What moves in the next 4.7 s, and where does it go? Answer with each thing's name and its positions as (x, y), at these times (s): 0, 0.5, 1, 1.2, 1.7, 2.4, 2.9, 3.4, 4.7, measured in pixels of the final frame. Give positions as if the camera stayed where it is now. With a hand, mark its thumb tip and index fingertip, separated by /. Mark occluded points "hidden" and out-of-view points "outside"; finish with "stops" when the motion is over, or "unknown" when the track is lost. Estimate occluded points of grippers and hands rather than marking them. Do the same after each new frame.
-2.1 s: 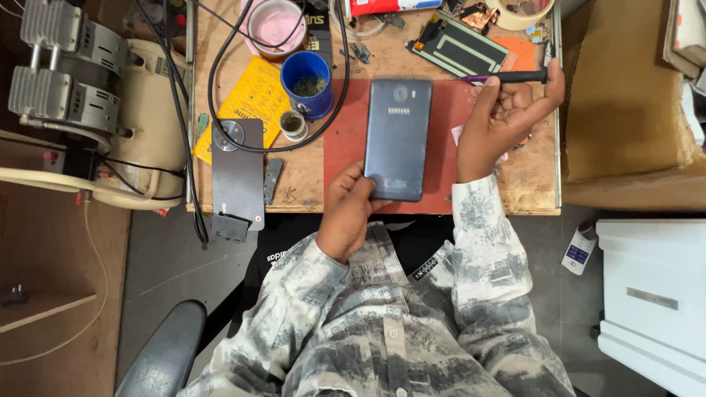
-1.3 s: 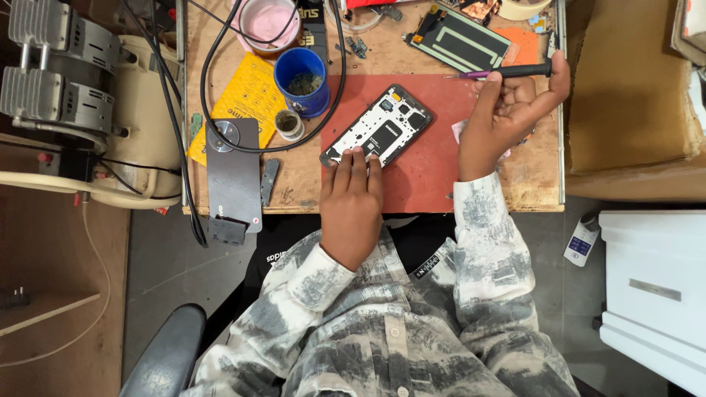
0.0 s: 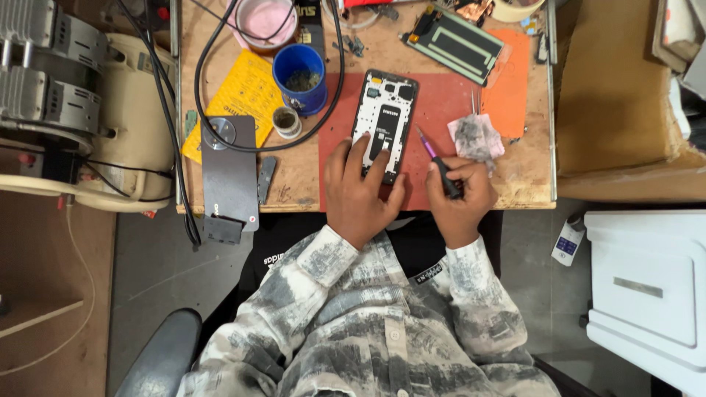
black and purple precision screwdriver: (438, 163) (436, 160) (435, 157) (439, 157) (442, 156) (442, 157) (442, 157) (429, 165) (473, 109)
left hand: (398, 177)/(385, 153) (409, 180)/(384, 155) (409, 180)/(382, 155) (411, 180)/(384, 154) (411, 180)/(383, 154) (413, 185)/(384, 157) (412, 187)/(388, 163) (390, 178)/(387, 160) (402, 173)/(394, 114)
right hand: (432, 163)/(451, 175) (432, 160)/(451, 173) (432, 160)/(451, 174) (435, 160)/(454, 175) (438, 159)/(455, 173) (437, 158)/(454, 174) (438, 160)/(455, 174) (428, 168)/(439, 154) (461, 113)/(466, 100)

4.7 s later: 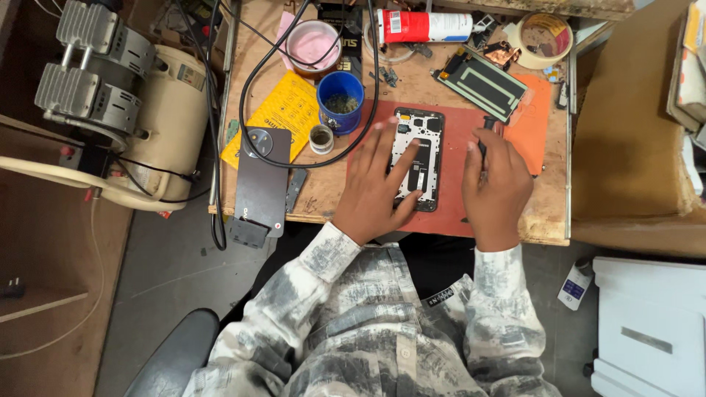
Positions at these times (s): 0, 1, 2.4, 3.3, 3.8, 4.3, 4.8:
black and purple precision screwdriver: (484, 141) (450, 154) stops
blue electric screwdriver: hidden (549, 176) (570, 191) (499, 111) (494, 111) (503, 117) (494, 115)
left hand: (417, 194)/(414, 140) (407, 192)/(397, 176) (394, 180)/(389, 176) stops
right hand: (473, 145)/(479, 133) (517, 180)/(512, 185) (550, 194)/(539, 178) (481, 109)/(483, 98) (475, 110)/(477, 101) (484, 111)/(486, 113) (477, 120)/(476, 120)

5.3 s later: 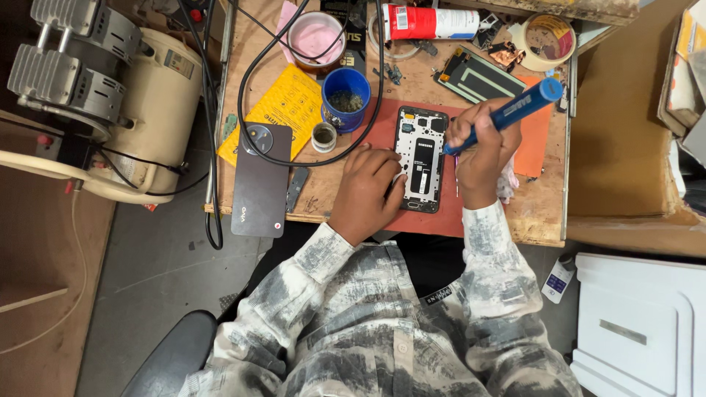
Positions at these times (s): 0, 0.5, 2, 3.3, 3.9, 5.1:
blue electric screwdriver: (502, 118) (509, 133) (507, 127) (499, 115) (496, 116) (526, 155)
right hand: (484, 115)/(482, 117) (489, 126)/(488, 131) (491, 122)/(488, 127) (484, 108)/(478, 122) (480, 110)/(469, 116) (560, 150)/(521, 147)

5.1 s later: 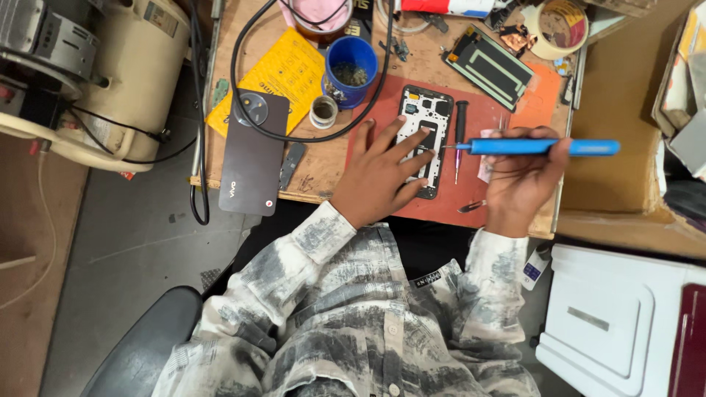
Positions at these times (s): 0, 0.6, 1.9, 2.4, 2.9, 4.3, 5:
blue electric screwdriver: (537, 147) (507, 155) (499, 153) (499, 153) (501, 153) (498, 153) (494, 152)
left hand: (422, 185)/(428, 156) (416, 165)/(412, 152) stops
right hand: (573, 144)/(533, 137) (542, 152)/(502, 148) (527, 150)/(495, 143) (529, 149)/(496, 143) (530, 149)/(496, 142) (522, 148)/(491, 143) (521, 148)/(489, 142)

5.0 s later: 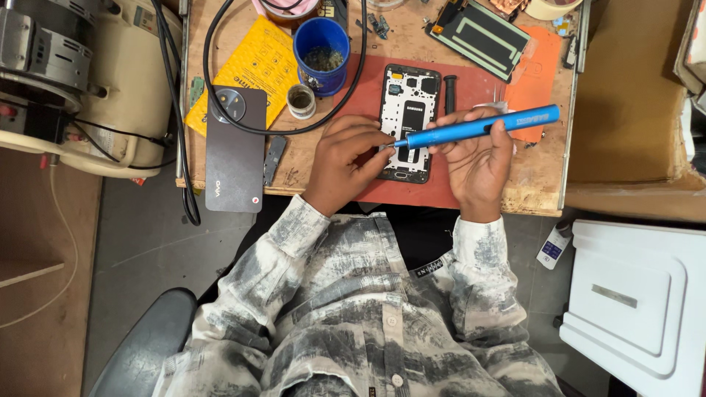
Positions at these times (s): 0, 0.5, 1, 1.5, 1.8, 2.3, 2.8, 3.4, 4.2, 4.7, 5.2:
left hand: (391, 152)/(389, 141) (393, 154)/(390, 142) (393, 155)/(386, 137) (393, 156)/(386, 138) (389, 149)/(382, 147) (388, 149)/(382, 146) (391, 155)/(385, 139) (396, 161)/(392, 130) (404, 161)/(395, 133) (424, 159)/(416, 140) (422, 170)/(417, 150)
right hand: (506, 121)/(472, 118) (505, 122)/(469, 119) (504, 121)/(469, 119) (502, 122)/(469, 120) (503, 122)/(469, 119) (504, 122)/(470, 119) (502, 122)/(469, 120) (501, 123)/(467, 120) (493, 124)/(469, 117) (464, 140)/(466, 124) (459, 155)/(462, 138)

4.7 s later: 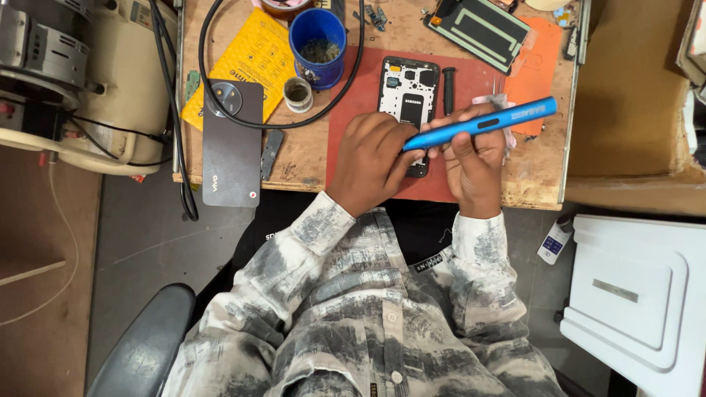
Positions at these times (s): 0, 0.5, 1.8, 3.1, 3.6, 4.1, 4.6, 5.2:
blue electric screwdriver: (475, 126) (481, 135) (479, 126) (483, 124) (481, 125) (484, 125) (484, 125) (491, 124)
left hand: (422, 153)/(414, 134) (420, 164)/(415, 144) (412, 158)/(406, 119) (418, 162)/(406, 123) (423, 154)/(414, 121) (433, 152)/(426, 131) (429, 144)/(426, 128) (406, 157)/(397, 109)
right hand: (462, 133)/(465, 117) (458, 149)/(461, 131) (503, 118)/(475, 114) (506, 114)/(479, 112) (504, 117)/(478, 113) (504, 117)/(477, 114) (502, 117)/(475, 114) (516, 117)/(488, 112)

